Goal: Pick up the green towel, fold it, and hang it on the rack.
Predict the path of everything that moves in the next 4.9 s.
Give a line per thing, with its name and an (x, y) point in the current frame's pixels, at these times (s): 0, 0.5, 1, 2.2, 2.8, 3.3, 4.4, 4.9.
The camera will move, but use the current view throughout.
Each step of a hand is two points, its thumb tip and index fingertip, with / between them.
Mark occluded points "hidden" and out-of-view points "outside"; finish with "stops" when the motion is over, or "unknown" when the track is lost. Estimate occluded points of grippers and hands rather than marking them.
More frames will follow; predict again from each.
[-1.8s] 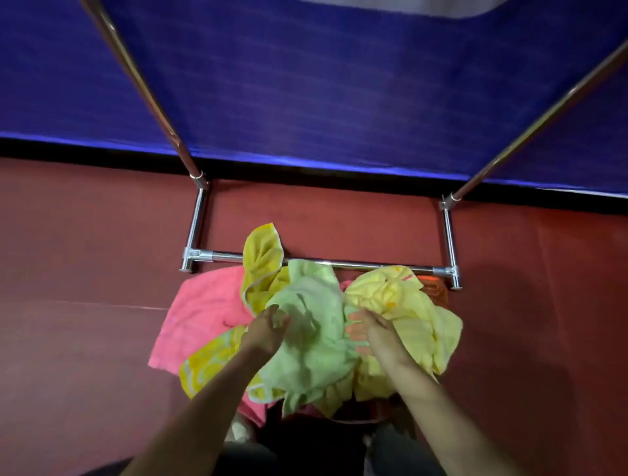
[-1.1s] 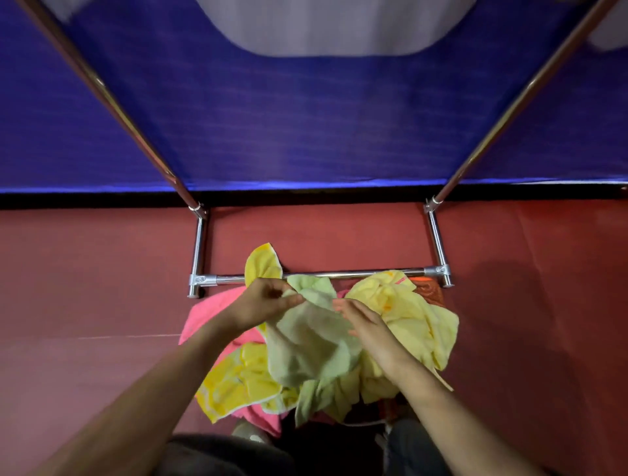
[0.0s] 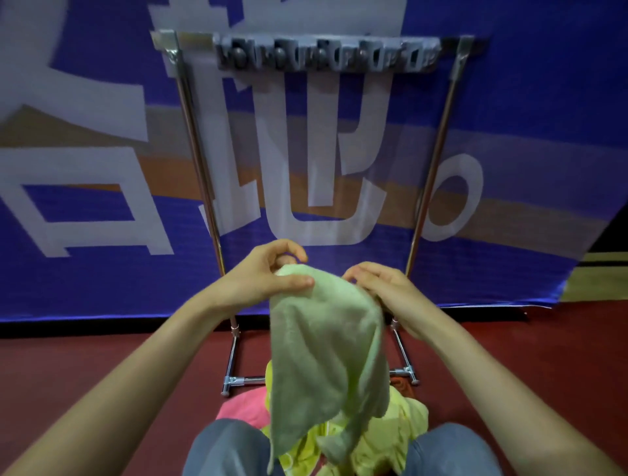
light green towel: (326, 358) (276, 398) (300, 387) (378, 372) (349, 412) (331, 447) (333, 426) (354, 366)
left hand: (317, 280)/(311, 263) (310, 323)/(322, 242) (308, 297)/(307, 311) (271, 372)/(261, 383) (344, 312)/(339, 343) (325, 322)/(338, 352) (295, 342)/(295, 366) (284, 266)/(294, 280)
right hand: (344, 265)/(336, 281) (288, 289)/(294, 313) (309, 281)/(300, 296) (491, 236)/(482, 243) (370, 306)/(363, 320) (366, 325)/(318, 332) (382, 373)/(387, 387) (416, 257)/(422, 260)

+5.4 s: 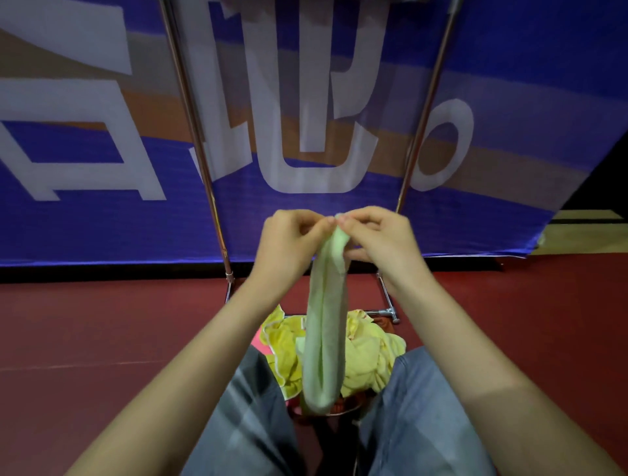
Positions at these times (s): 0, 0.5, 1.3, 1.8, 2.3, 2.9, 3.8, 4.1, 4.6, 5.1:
light green towel: (325, 324) (313, 326) (325, 331) (320, 317) (336, 290) (333, 269) (309, 255) (311, 275) (342, 282) (302, 260)
left hand: (330, 212)/(331, 226) (323, 230)/(328, 236) (338, 257)/(348, 247) (324, 234)/(336, 233) (311, 152)/(319, 155) (323, 165)/(326, 187) (315, 99)/(299, 125) (248, 167)/(229, 171) (362, 170)/(354, 208) (261, 137)/(273, 157)
right hand: (337, 216)/(334, 219) (327, 250)/(319, 221) (331, 252)/(334, 252) (347, 253)/(351, 258) (352, 159)/(359, 151) (350, 156)/(371, 155) (319, 279)/(312, 282) (328, 262)/(322, 272) (338, 221)/(332, 233) (362, 242)/(336, 261)

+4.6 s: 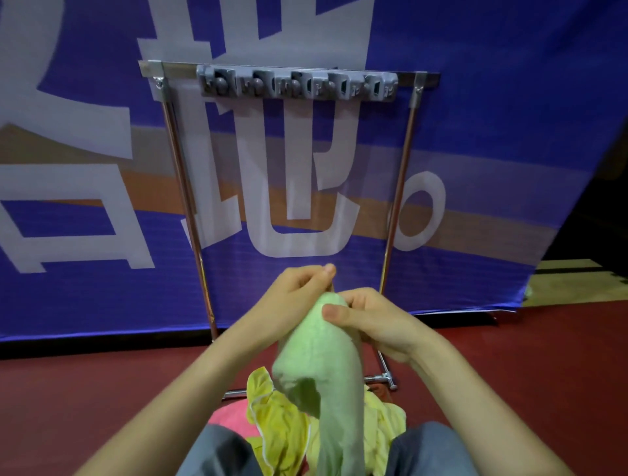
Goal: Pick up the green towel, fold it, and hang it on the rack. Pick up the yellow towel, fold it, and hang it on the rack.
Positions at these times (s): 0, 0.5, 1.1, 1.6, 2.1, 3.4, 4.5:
light green towel: (326, 368) (285, 344) (362, 321) (337, 262) (248, 131) (227, 171) (227, 171)
yellow towel with white trim: (278, 422) (278, 422) (278, 422) hidden hidden hidden (276, 443)
left hand: (338, 260)/(332, 296) (246, 228)/(256, 247) (350, 214)/(377, 247) (340, 183)/(356, 212) (220, 56)/(258, 90) (186, 106)/(201, 121) (256, 396)/(259, 415)
right hand: (317, 311)/(312, 321) (339, 336)/(317, 348) (358, 231)/(334, 246) (344, 191)/(326, 204) (251, 86)/(232, 90) (235, 125)/(236, 131) (316, 397)/(313, 412)

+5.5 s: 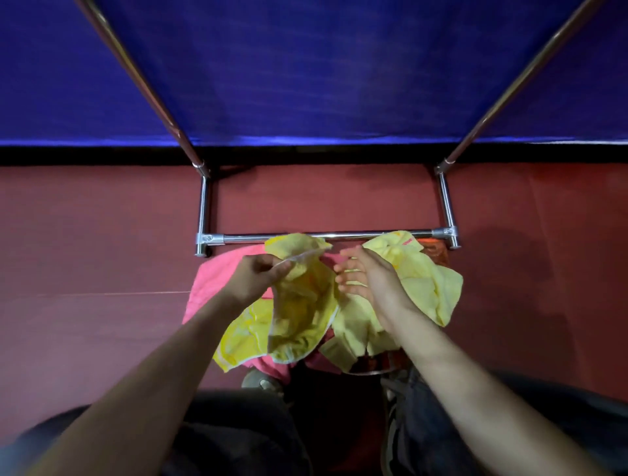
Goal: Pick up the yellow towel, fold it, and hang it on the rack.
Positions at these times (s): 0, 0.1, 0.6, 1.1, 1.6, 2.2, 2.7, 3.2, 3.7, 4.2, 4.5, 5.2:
yellow towel with white trim: (289, 304) (286, 317) (334, 435) hidden hidden hidden hidden hidden hidden hidden hidden hidden
left hand: (291, 262)/(288, 275) (291, 255)/(289, 270) (345, 356)/(322, 361) unknown
right hand: (351, 245)/(335, 254) (351, 238)/(334, 244) (362, 304)/(348, 316) unknown

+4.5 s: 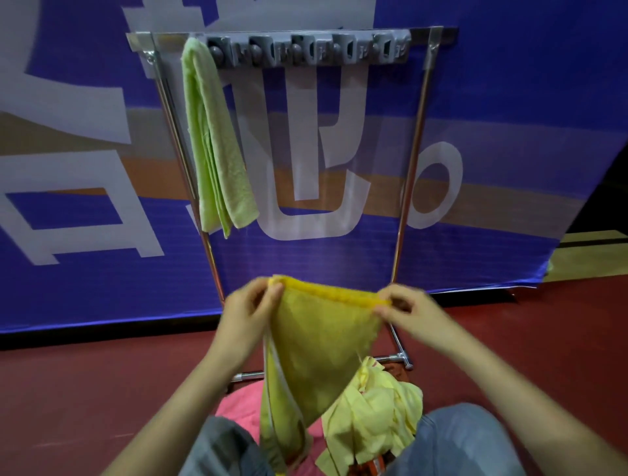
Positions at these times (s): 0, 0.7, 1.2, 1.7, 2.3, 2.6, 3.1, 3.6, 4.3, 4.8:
yellow towel with white trim: (312, 358) (341, 323) (325, 366) (339, 384) (333, 377) (317, 376) (333, 374) (352, 316) (340, 317) (347, 323)
left hand: (287, 282)/(281, 302) (269, 224)/(265, 253) (318, 268)/(332, 275) (330, 287)/(349, 282) (327, 269)/(340, 285) (319, 267)/(335, 278) (309, 273)/(331, 292) (283, 207)/(286, 230) (293, 203)/(300, 204) (299, 200)/(303, 221)
right hand: (362, 314)/(373, 316) (389, 197)/(399, 202) (355, 254)/(362, 266) (371, 246)/(330, 287) (349, 281)/(358, 247) (327, 291)/(331, 282) (345, 287)/(343, 292) (405, 197)/(399, 198) (404, 196)/(401, 197) (415, 185)/(409, 186)

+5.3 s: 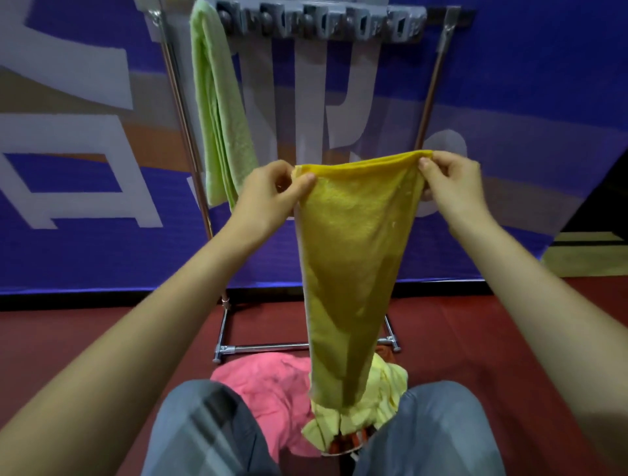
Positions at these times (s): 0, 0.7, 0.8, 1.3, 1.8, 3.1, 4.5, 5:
yellow towel with white trim: (351, 275) (323, 320) (324, 327) (340, 329) (330, 337) (322, 288) (328, 291) (333, 285)
left hand: (312, 172)/(299, 191) (320, 205)/(311, 222) (327, 207)/(321, 226) (299, 221)/(284, 243) (332, 226)/(334, 238) (325, 149)/(318, 162) (346, 170)/(340, 197) unknown
right hand: (422, 157)/(408, 155) (354, 217)/(350, 218) (343, 223)/(338, 227) (390, 222)/(393, 233) (353, 219)/(333, 230) (330, 237)/(323, 232) (338, 216)/(320, 241) (376, 242)/(340, 252)

